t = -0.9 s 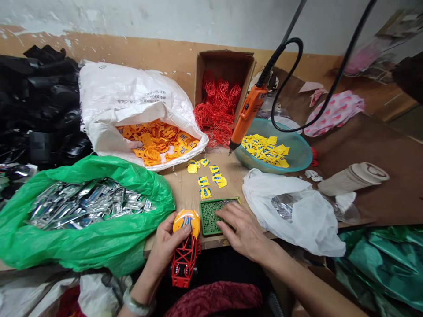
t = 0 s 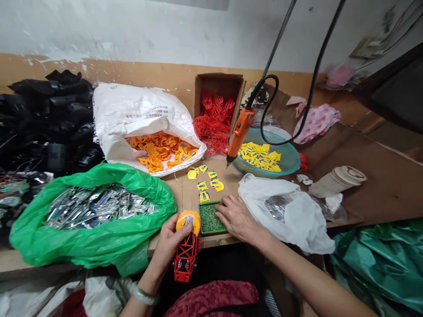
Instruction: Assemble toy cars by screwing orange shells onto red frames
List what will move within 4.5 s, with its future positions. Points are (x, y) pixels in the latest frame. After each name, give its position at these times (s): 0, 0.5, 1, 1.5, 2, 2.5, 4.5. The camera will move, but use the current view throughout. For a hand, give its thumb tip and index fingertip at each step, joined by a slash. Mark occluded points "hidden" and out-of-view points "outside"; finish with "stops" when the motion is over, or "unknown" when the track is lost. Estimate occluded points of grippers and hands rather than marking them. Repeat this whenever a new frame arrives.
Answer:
right hand: (216, 212)/(215, 211) (216, 217)/(210, 211) (216, 220)/(213, 212) (214, 217)/(210, 209) (220, 219)/(214, 212) (241, 222)/(235, 212) unknown

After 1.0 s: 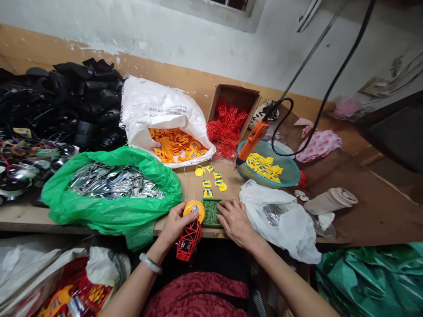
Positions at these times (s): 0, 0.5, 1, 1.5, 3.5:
right hand: (218, 214)/(215, 207) (216, 212)/(213, 204) (221, 215)/(216, 208) (241, 219)/(237, 210) unknown

